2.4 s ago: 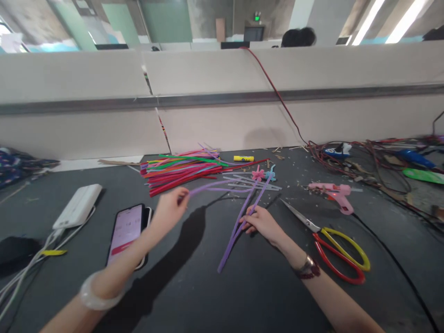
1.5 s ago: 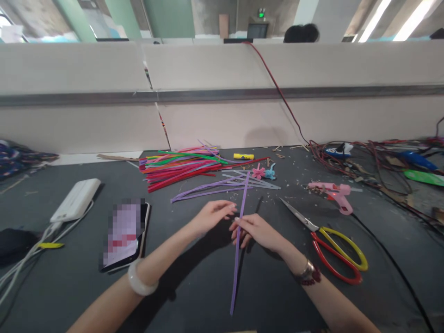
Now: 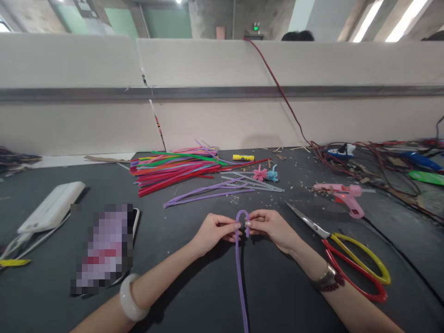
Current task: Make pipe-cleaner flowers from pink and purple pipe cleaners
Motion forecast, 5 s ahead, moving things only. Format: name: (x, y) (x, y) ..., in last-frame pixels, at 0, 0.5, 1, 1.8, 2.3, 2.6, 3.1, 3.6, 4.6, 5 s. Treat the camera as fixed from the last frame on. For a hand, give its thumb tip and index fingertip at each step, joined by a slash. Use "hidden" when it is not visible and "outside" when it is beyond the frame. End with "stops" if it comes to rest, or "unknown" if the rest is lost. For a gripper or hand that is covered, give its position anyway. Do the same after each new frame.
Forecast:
purple pipe cleaner: (238, 259) (244, 263) (249, 267) (250, 269) (250, 267) (249, 268) (251, 269) (245, 270) (221, 270) (211, 263)
left hand: (241, 226)/(243, 228) (246, 233)/(246, 239) (248, 237)/(248, 245) (250, 241)/(253, 247) (249, 243)/(252, 249) (251, 246)/(253, 254) (251, 247)/(253, 254) (250, 244)/(253, 247) (241, 231)/(244, 232) (239, 222)/(239, 221)
right hand: (247, 225)/(246, 222) (247, 225)/(245, 221) (243, 228)/(245, 226) (244, 218)/(237, 221) (243, 221)/(238, 223) (243, 224)/(240, 219) (244, 224)/(242, 221) (242, 227)/(239, 227) (245, 222)/(241, 219) (247, 222)/(242, 217)

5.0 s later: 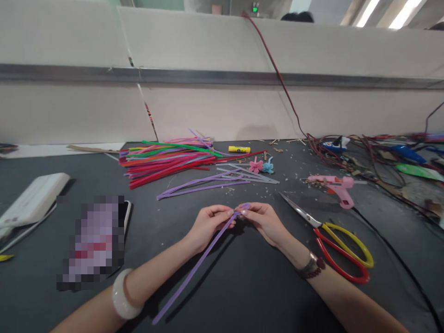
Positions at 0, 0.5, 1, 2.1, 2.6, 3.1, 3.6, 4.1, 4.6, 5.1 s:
purple pipe cleaner: (206, 253) (199, 252) (207, 256) (198, 249) (199, 252) (239, 212) (239, 212) (202, 246) (194, 251) (201, 249)
left hand: (234, 212)/(234, 212) (235, 215)/(233, 213) (239, 223)/(236, 210) (235, 215)/(235, 219) (236, 219)/(236, 223) (237, 220)/(239, 218) (235, 218)/(241, 216) (237, 219)/(239, 221) (236, 220)/(239, 221) (236, 218)/(235, 225)
right hand: (242, 213)/(238, 208) (241, 217)/(238, 215) (241, 213)/(238, 213) (241, 218)/(237, 216) (240, 220)/(235, 220) (242, 213)/(237, 213) (241, 214)/(236, 213) (241, 216)/(236, 217) stops

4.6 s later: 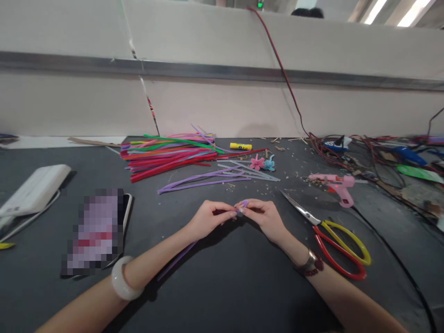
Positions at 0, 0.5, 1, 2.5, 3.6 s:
purple pipe cleaner: (194, 244) (201, 242) (207, 246) (208, 245) (202, 247)
right hand: (242, 210)/(238, 211) (241, 212)/(237, 213) (241, 212)/(238, 213) (243, 211)/(239, 210) (246, 202)/(240, 207)

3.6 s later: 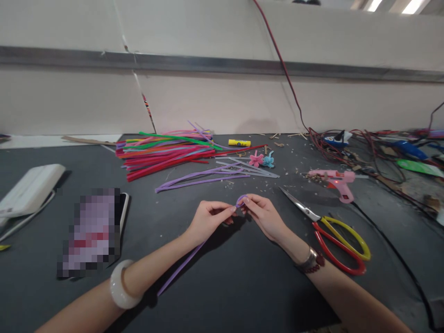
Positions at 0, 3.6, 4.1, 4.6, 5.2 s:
purple pipe cleaner: (201, 246) (218, 251) (219, 250) (230, 250) (228, 252)
left hand: (237, 211)/(239, 214) (231, 205)/(230, 203) (228, 203)/(229, 201) (228, 202)/(227, 199) (233, 208)/(230, 205)

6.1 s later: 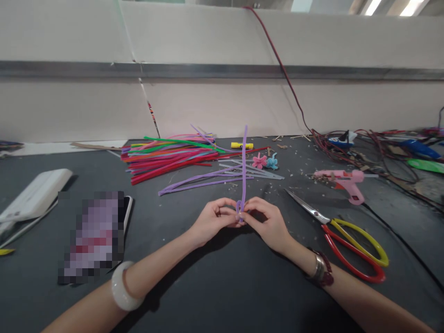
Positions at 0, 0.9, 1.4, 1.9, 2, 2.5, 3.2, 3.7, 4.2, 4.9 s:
purple pipe cleaner: (243, 190) (241, 193) (247, 209) (243, 210) (242, 208) (243, 210) (241, 209) (242, 207) (241, 210) (238, 209)
left hand: (242, 218)/(239, 209) (247, 225)/(242, 217) (248, 229)/(243, 221) (247, 221)/(243, 214) (248, 219)/(242, 213) (244, 213)/(242, 210) (238, 205)/(240, 202) (237, 205)/(237, 203) (239, 212)/(244, 207) (230, 211)/(236, 212)
right hand: (242, 214)/(242, 216) (253, 207)/(240, 200) (253, 208)/(243, 202) (249, 209)/(243, 210) (248, 210)/(242, 211) (246, 215)/(239, 208) (247, 214)/(239, 205) (247, 212)/(243, 207) (248, 212)/(243, 210) (248, 212)/(244, 212)

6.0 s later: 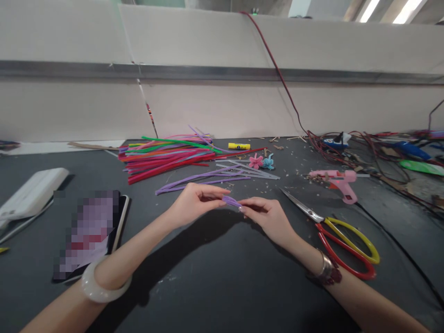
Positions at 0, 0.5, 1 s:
purple pipe cleaner: (232, 202) (238, 207) (236, 210)
left hand: (227, 204)/(231, 196) (227, 208)/(237, 206) (229, 208)/(238, 210)

